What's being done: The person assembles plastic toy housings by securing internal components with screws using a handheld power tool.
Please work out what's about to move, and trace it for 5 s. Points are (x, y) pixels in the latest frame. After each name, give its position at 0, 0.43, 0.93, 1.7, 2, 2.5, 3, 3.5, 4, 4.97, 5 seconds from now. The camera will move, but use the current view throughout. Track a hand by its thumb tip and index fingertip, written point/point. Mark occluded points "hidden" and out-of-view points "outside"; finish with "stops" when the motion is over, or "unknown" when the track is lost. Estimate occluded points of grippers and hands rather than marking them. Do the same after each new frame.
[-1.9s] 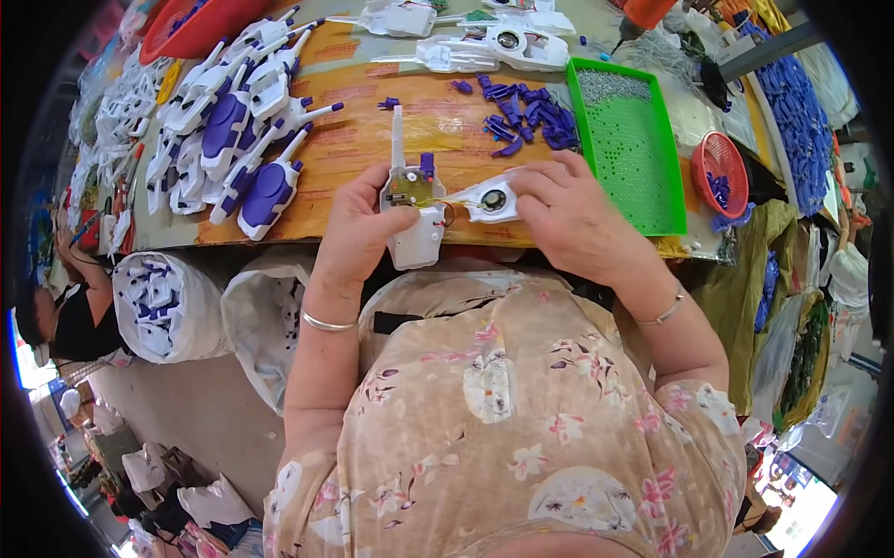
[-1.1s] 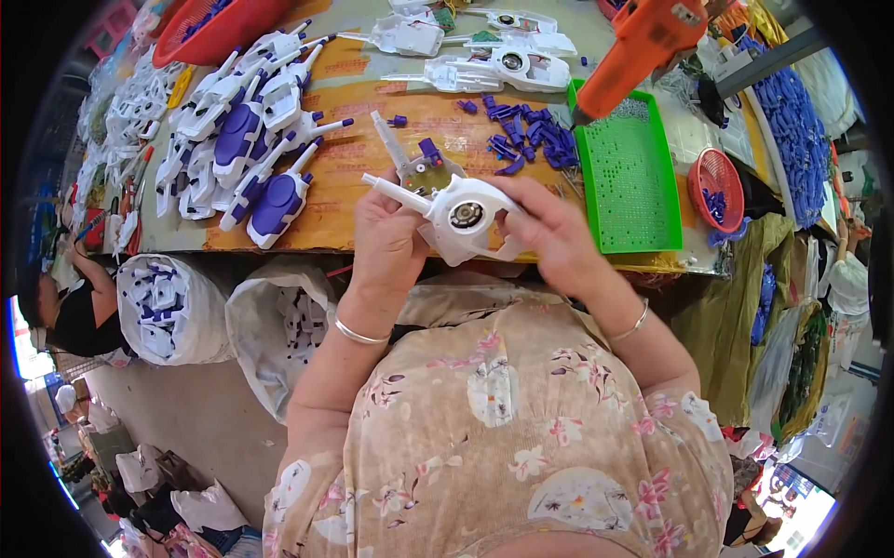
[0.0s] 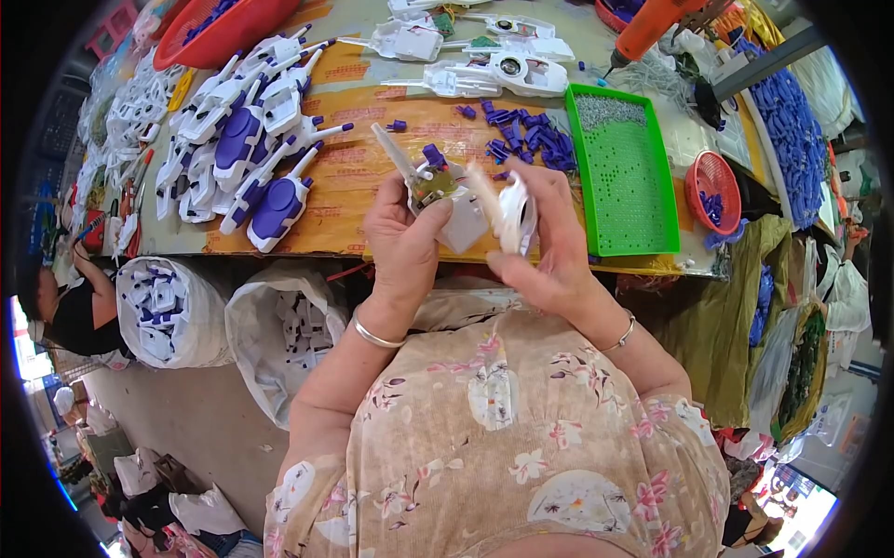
white toy housing half with circuit board: (441, 195) (452, 202) (449, 196) (453, 226) (456, 224) (457, 218) (458, 214) (463, 218) (468, 225) (479, 219) (480, 218)
white toy housing cover with speaker: (511, 218) (492, 199) (479, 258) (489, 214) (477, 214) (485, 214) (491, 206) (483, 216) (482, 222) (488, 217) (489, 217)
left hand: (448, 203)/(432, 169) (460, 208)/(449, 173) (449, 199)/(465, 194) (462, 209)/(468, 193) (464, 202)/(467, 192) (465, 211)/(473, 192) (473, 214)/(479, 186) (473, 213)/(474, 188) (467, 234)/(469, 184) (463, 236)/(478, 186) (463, 235)/(478, 186)
right hand: (502, 252)/(515, 165) (510, 248)/(490, 180) (499, 280)/(477, 226) (486, 251)/(497, 191) (464, 262)/(492, 185) (471, 257)/(498, 182) (496, 248)/(506, 183) (476, 254)/(505, 185) (476, 265)/(505, 189) (481, 257)/(514, 185) (481, 257)/(515, 186)

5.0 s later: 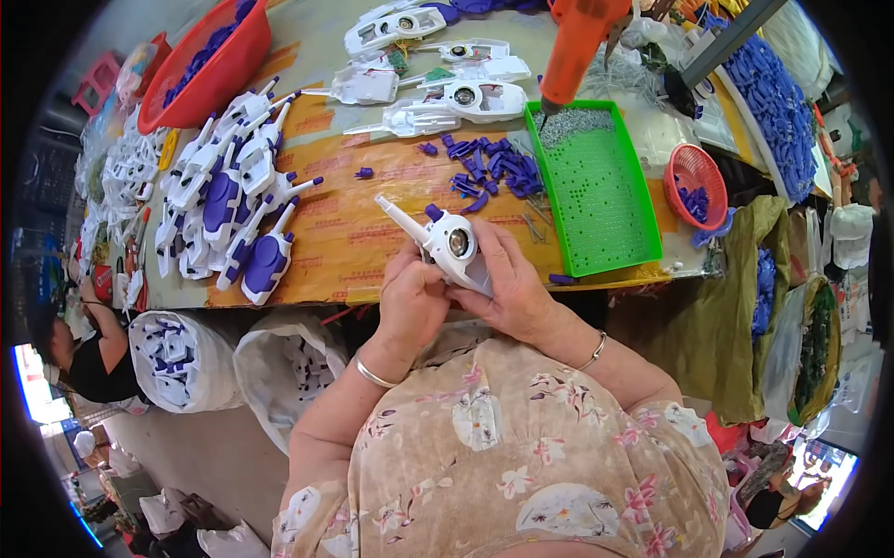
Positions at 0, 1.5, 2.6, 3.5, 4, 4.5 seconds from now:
white toy housing cover with speaker: (458, 251) (460, 235) (466, 231) (469, 245) (468, 255) (479, 257)
small purple plastic button: hidden (384, 248) (428, 243) (431, 255) (435, 271) (431, 264)
left hand: (435, 273)/(445, 222) (398, 253)/(395, 226) (441, 253)/(430, 233) (445, 259)/(433, 240) (453, 285)/(452, 234) (450, 274)/(447, 225)
right hand: (457, 290)/(478, 218) (459, 272)/(477, 209) (463, 272)/(484, 207) (465, 282)/(488, 213) (469, 296)/(475, 227) (477, 292)/(482, 225)

